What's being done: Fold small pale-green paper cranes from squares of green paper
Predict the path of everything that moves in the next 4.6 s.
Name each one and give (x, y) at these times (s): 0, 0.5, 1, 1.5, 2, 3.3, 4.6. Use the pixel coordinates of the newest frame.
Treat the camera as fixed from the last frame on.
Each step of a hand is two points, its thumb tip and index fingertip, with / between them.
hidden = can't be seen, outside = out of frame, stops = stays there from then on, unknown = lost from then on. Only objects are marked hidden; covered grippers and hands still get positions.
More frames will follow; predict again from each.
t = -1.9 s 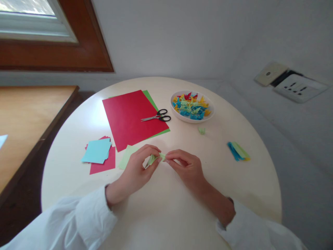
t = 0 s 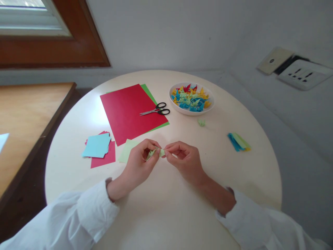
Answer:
pale-green origami paper: (159, 153) (159, 153) (160, 151) (160, 151) (159, 151) (160, 149) (164, 145)
left hand: (161, 150)/(156, 154) (161, 150)/(156, 154) (160, 149)/(156, 153) (159, 149)/(155, 153) (158, 148)/(155, 152) (161, 155)/(166, 142) (165, 147)/(157, 148)
right hand: (164, 154)/(167, 156) (164, 152)/(168, 156) (164, 150)/(168, 150) (164, 150)/(167, 148) (167, 147)/(167, 145) (162, 151)/(164, 143) (170, 150)/(165, 147)

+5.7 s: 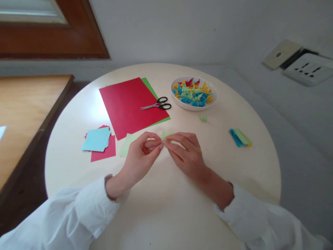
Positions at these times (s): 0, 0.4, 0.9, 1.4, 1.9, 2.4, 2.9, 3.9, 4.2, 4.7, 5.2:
pale-green origami paper: (165, 137) (164, 137) (170, 142) (168, 142) (170, 141) (170, 143) (169, 148) (173, 148) stops
left hand: (164, 145)/(159, 142) (159, 145)/(157, 137) (161, 153)/(163, 141) (163, 147)/(161, 140) (163, 150)/(167, 147) (162, 144)/(163, 146) (163, 146)/(165, 150) (164, 148)/(164, 152) (165, 147)/(164, 150) (163, 146)/(162, 144) (164, 145)/(161, 146)
right hand: (168, 145)/(161, 145) (174, 144)/(166, 142) (168, 143)/(172, 131) (174, 138)/(172, 133) (174, 137)/(173, 134) (165, 148)/(169, 137) (165, 146)/(169, 147) (168, 146)/(170, 150) stops

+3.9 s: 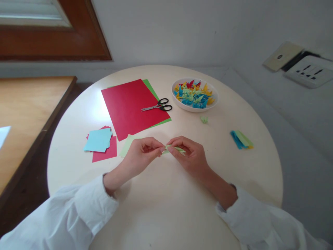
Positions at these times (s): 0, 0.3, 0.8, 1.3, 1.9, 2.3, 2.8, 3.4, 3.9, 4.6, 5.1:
left hand: (165, 149)/(165, 154) (166, 148)/(165, 151) (164, 147)/(163, 146) (165, 146)/(162, 147) (168, 147)/(162, 145) (168, 147)/(161, 145) (166, 148)/(162, 146) (167, 150)/(162, 143) (167, 148)/(160, 144) (169, 150)/(164, 145) (168, 149)/(163, 149)

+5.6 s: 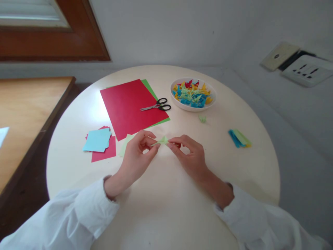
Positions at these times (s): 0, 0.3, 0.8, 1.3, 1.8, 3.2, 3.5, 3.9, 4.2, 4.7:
pale-green origami paper: (163, 141) (160, 144) (158, 146) (157, 145) (157, 144) (156, 143) (157, 144) (162, 142) (162, 141) (160, 147)
left hand: (160, 144)/(155, 141) (162, 148)/(160, 138) (160, 148)/(162, 147) (161, 145)/(160, 146) (162, 144)/(158, 145) (159, 141)/(156, 143) (162, 144)/(160, 141) (159, 146)/(161, 142) (160, 146)/(162, 142) (160, 149)/(166, 150)
right hand: (169, 144)/(167, 144) (167, 146)/(166, 147) (167, 147)/(167, 148) (166, 147)/(166, 148) (166, 146)/(167, 147) (166, 143)/(165, 139) (163, 145)/(165, 138) (166, 143)/(168, 137) (165, 143)/(166, 136) (163, 148)/(163, 137)

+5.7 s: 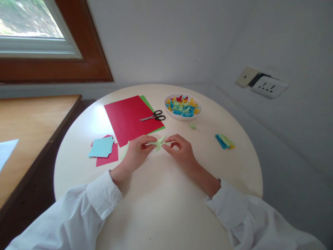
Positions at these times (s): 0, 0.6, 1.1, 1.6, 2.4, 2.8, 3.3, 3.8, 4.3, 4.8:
pale-green origami paper: (159, 143) (160, 144) (160, 145) (160, 142) (151, 92) (153, 92) (154, 92) (148, 93) (148, 94) (145, 94)
left hand: (157, 145)/(157, 142) (157, 144)/(160, 146) (154, 144)/(158, 145) (156, 143)/(156, 144) (152, 86)/(149, 87) (154, 91)/(150, 91) (152, 88)/(150, 88) (152, 93)/(149, 90) (148, 88)/(146, 91) (142, 85)/(143, 90)
right hand: (163, 145)/(164, 143) (162, 144)/(162, 147) (162, 143)/(161, 146) (161, 142)/(161, 145) (152, 93)/(155, 93) (152, 93)/(155, 90) (159, 88)/(160, 87) (149, 96)/(152, 89) (143, 106)/(150, 92) (149, 101)/(151, 93)

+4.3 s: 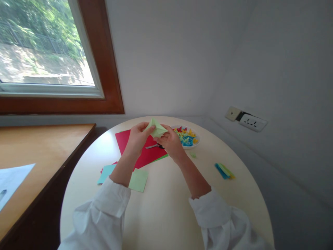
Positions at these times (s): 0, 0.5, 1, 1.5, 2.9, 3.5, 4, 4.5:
left hand: (158, 126)/(156, 126) (154, 123)/(153, 126) (149, 123)/(151, 126) (151, 127)/(148, 118) (153, 127)/(151, 130) (158, 130)/(156, 130) stops
right hand: (153, 138)/(158, 126) (158, 134)/(158, 127) (162, 132)/(163, 128) (166, 129)/(166, 126) (160, 130)/(160, 125) (161, 130)/(161, 129) (159, 132)/(166, 130) (160, 131)/(166, 127)

